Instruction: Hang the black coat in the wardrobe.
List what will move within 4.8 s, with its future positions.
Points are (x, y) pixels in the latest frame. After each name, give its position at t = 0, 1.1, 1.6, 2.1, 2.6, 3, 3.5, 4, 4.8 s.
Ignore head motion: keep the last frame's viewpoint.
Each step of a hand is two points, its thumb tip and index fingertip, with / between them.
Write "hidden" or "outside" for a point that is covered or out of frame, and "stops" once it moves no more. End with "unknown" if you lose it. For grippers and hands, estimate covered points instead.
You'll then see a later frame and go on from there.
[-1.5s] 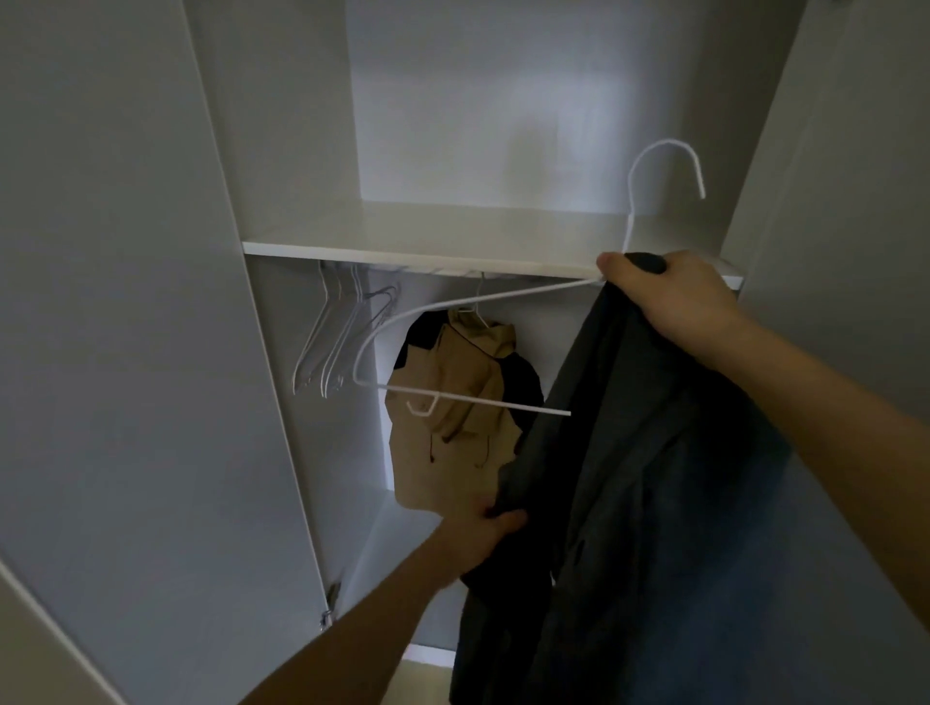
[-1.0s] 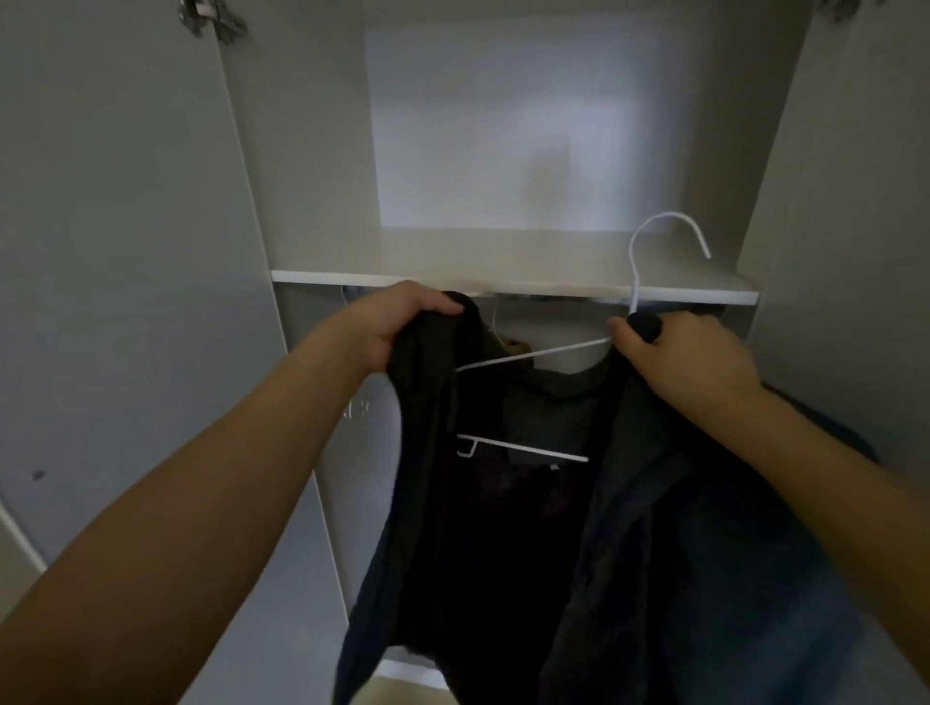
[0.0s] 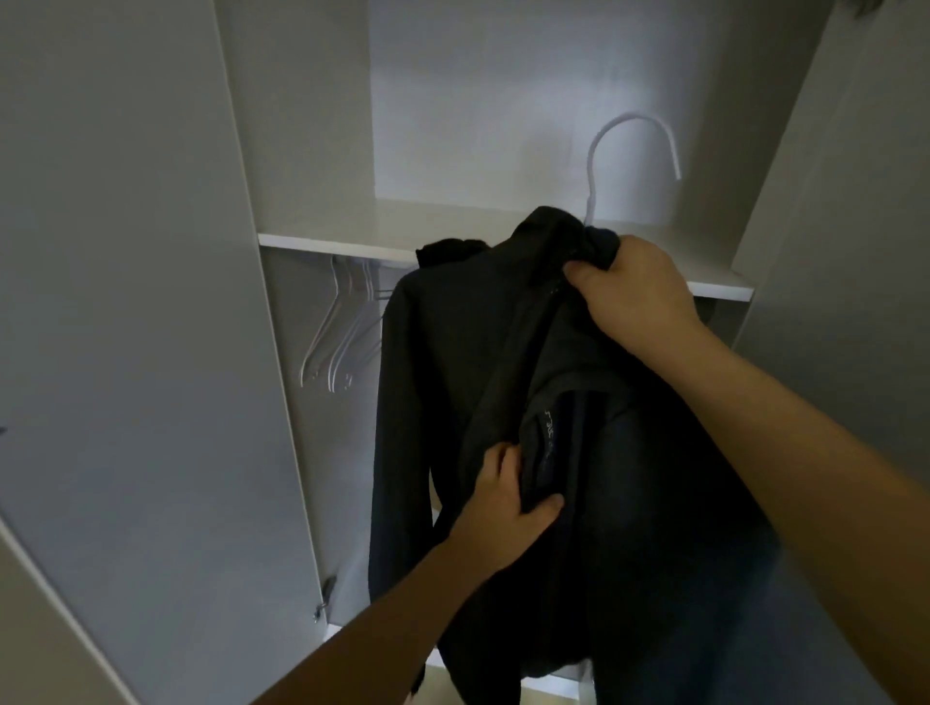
black coat: (559, 443) (524, 517) (548, 520) (527, 528) (559, 552) (532, 555) (547, 542) (549, 565) (578, 576)
white clothes hanger: (589, 225) (588, 341) (657, 347) (616, 353) (634, 387) (592, 397) (611, 385) (626, 431) (659, 456)
left hand: (562, 493)/(530, 433) (516, 350)/(526, 340) (446, 423)/(447, 429) (538, 378)/(539, 374) (510, 409)/(514, 405) (535, 414)/(539, 405) (504, 375)/(507, 391) (512, 444)/(527, 433) (558, 490)/(559, 490)
right hand: (569, 257)/(585, 270) (535, 412)/(540, 399) (613, 403)/(614, 370) (560, 432)/(580, 423) (596, 455)/(597, 395) (556, 454)/(578, 456) (595, 432)/(601, 430) (603, 471)/(595, 477) (638, 492)/(637, 494)

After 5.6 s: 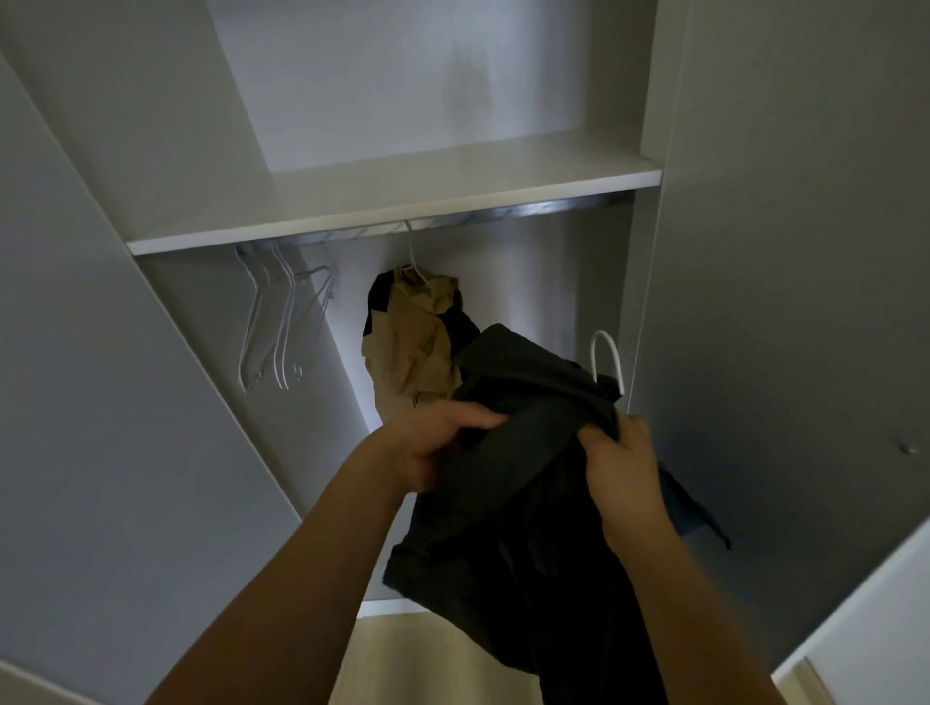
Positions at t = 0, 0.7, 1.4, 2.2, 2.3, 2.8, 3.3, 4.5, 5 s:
black coat: (530, 509) (511, 504) (521, 547) (519, 534) (516, 532) (518, 520) (531, 543) (520, 544) (541, 543)
white clothes hanger: (596, 379) (582, 376) (600, 401) (593, 409) (601, 393) (618, 401) (641, 398) (612, 386) (617, 373)
left hand: (515, 427)/(510, 428) (411, 334)/(449, 341) (476, 408)/(484, 446) (559, 367)/(572, 370) (562, 371)/(574, 376) (535, 405)/(523, 410) (501, 432)/(479, 430) (514, 405)/(517, 427) (501, 399)/(496, 427)
right hand: (579, 419)/(578, 426) (594, 407)/(573, 390) (614, 419)/(599, 409) (537, 431)/(541, 399) (531, 437)/(560, 376) (594, 416)/(572, 419) (596, 439)/(585, 382) (556, 418)/(559, 385) (590, 400)/(575, 402)

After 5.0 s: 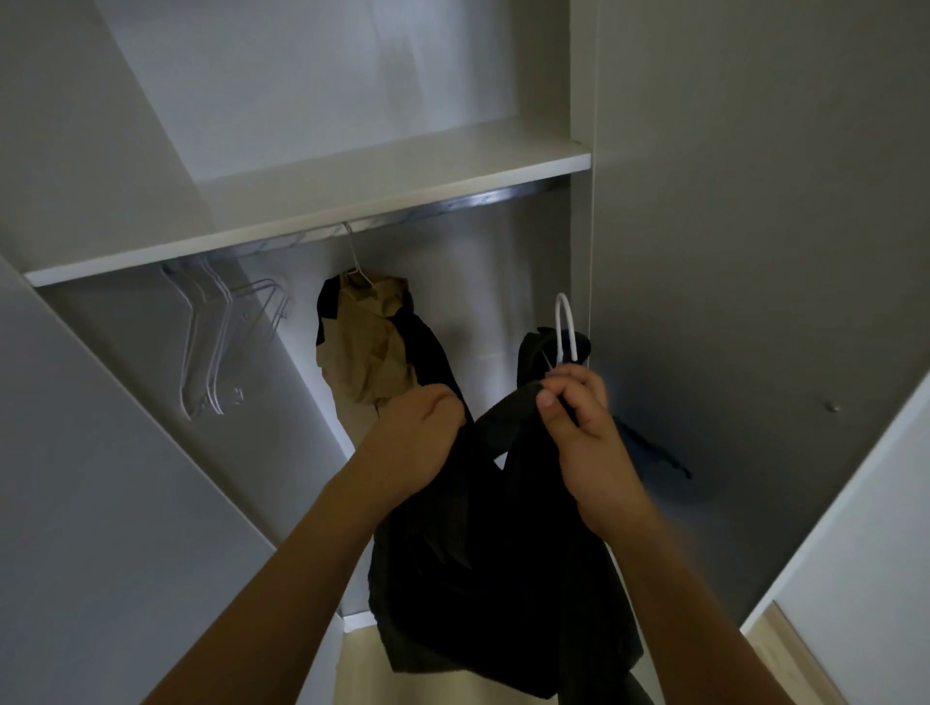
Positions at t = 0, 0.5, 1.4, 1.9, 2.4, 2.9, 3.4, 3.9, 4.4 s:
black coat: (501, 545) (514, 564) (509, 569) (525, 589) (542, 600) (538, 607) (544, 606) (545, 603) (547, 599)
white clothes hanger: (559, 363) (570, 383) (547, 396) (560, 398) (560, 412) (543, 419) (550, 416) stops
left hand: (449, 402)/(447, 431) (442, 397)/(469, 398) (505, 395)/(467, 442) (492, 408)/(486, 396) (486, 420)/(492, 412) (499, 431)/(502, 436) (506, 428)/(517, 430) (515, 442)/(522, 444) (525, 441)/(529, 437)
right hand: (536, 394)/(522, 397) (543, 421)/(529, 402) (497, 440)/(507, 451) (508, 454)/(519, 442) (538, 433)/(537, 464) (521, 455)/(529, 491) (529, 454)/(539, 487) (533, 444)/(539, 481) (539, 442)/(517, 460)

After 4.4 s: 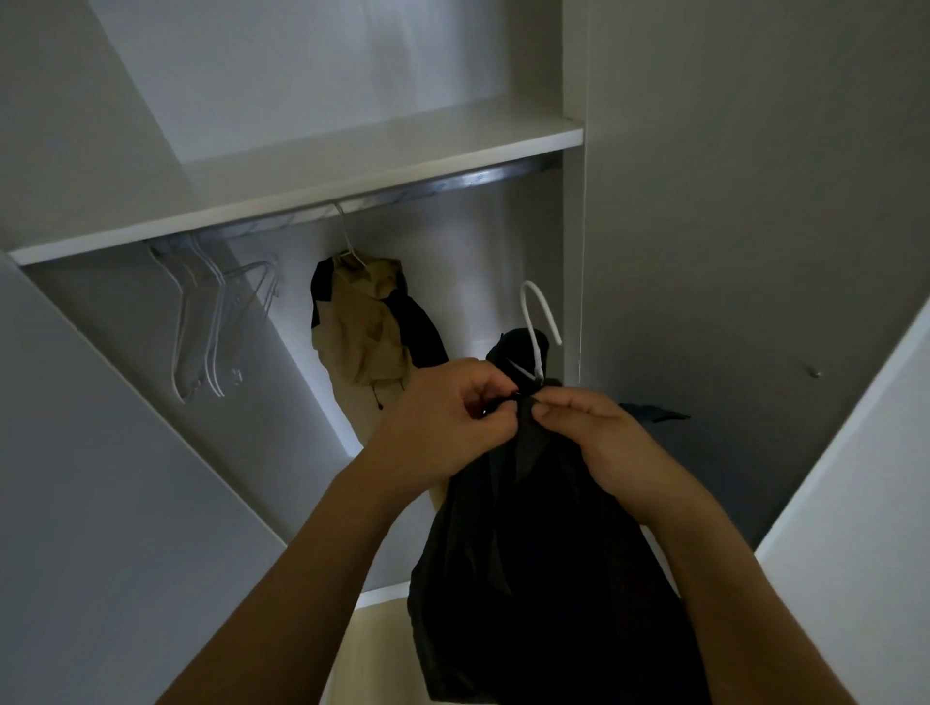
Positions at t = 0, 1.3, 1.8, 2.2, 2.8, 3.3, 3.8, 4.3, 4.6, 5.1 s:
black coat: (538, 552) (528, 527) (524, 538) (516, 536) (516, 509) (534, 524) (515, 505) (527, 465) (551, 481) (538, 475)
white clothes hanger: (539, 376) (555, 343) (559, 372) (553, 375) (568, 320) (556, 319) (529, 295) (503, 288) (515, 309) (533, 327)
left hand: (516, 405)/(520, 402) (505, 400)/(494, 414) (486, 362)/(498, 374) (476, 361)/(486, 378) (395, 374)/(357, 317) (491, 408)/(487, 434) (419, 517)/(431, 526) (470, 310)/(467, 341) (458, 341)/(456, 367) (405, 323)/(410, 321)
right hand: (530, 406)/(508, 422) (528, 362)/(511, 357) (495, 424)/(505, 419) (519, 396)/(522, 428) (526, 357)/(533, 387) (527, 366)/(533, 387) (509, 340)/(522, 365) (485, 351)/(502, 372) (500, 363)/(517, 388) (513, 377)/(537, 399)

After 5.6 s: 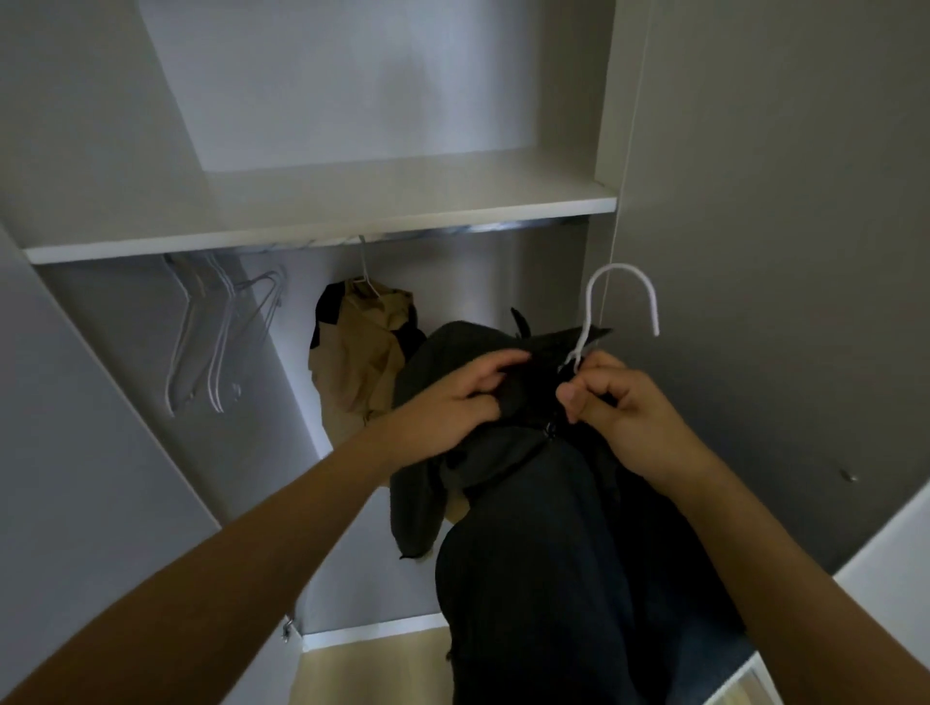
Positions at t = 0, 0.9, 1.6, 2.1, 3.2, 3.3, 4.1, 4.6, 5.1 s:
black coat: (559, 516) (534, 505) (533, 510) (529, 516) (551, 512) (553, 514) (523, 502) (517, 511) (416, 500)
white clothes hanger: (575, 359) (575, 322) (528, 329) (537, 340) (519, 320) (520, 334) (563, 322) (506, 366) (429, 350)
left hand: (504, 413)/(529, 367) (463, 508)/(436, 519) (522, 441)/(481, 451) (443, 430)/(435, 444) (516, 392)/(500, 405) (512, 396)/(494, 409) (473, 427)/(461, 438) (413, 400)/(400, 419) (394, 442)/(385, 470)
right hand: (557, 390)/(569, 420) (544, 343)/(549, 369) (511, 346)/(516, 367) (532, 350)/(533, 372) (511, 325)/(528, 358) (510, 346)/(529, 374) (539, 292)/(549, 322) (473, 276)/(503, 320) (414, 263)/(426, 282)

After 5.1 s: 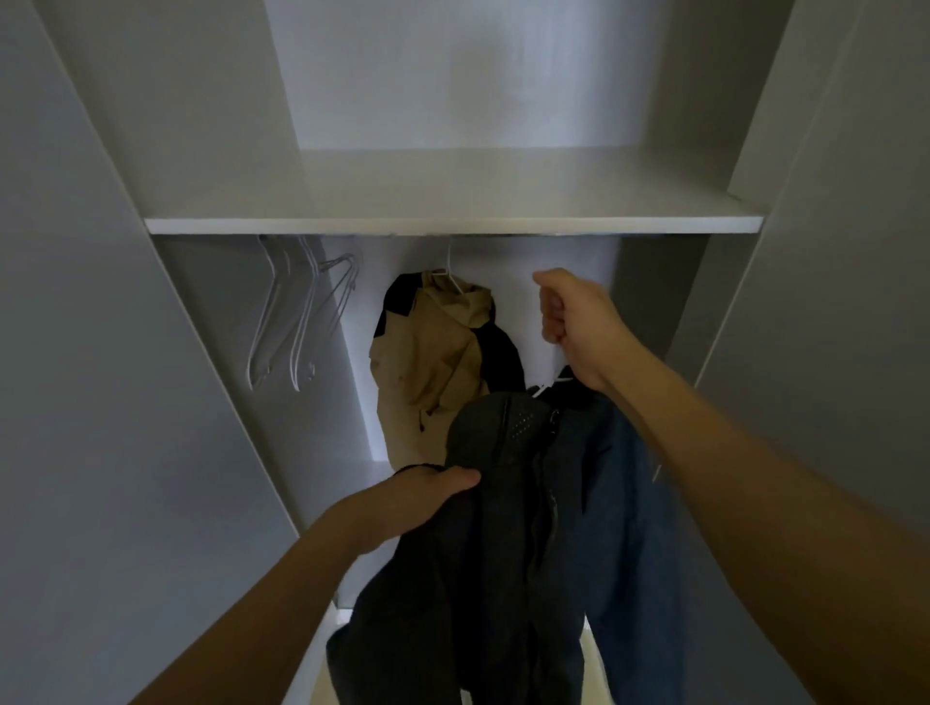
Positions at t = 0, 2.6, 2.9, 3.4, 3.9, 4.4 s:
black coat: (523, 545) (484, 369) (490, 371) (511, 386) (482, 388) (482, 388)
white clothes hanger: (557, 381) (492, 297) (481, 272) (499, 284) (499, 284) hidden
left hand: (491, 467)/(475, 493) (497, 328)/(496, 344) (489, 311)/(488, 324) (499, 340)/(499, 353) (578, 377)/(578, 365) (905, 608)/(905, 569)
right hand: (537, 275)/(557, 302) (491, 281)/(480, 279) (480, 254)/(465, 247) (534, 291)/(537, 280) (637, 396)/(651, 369) outside

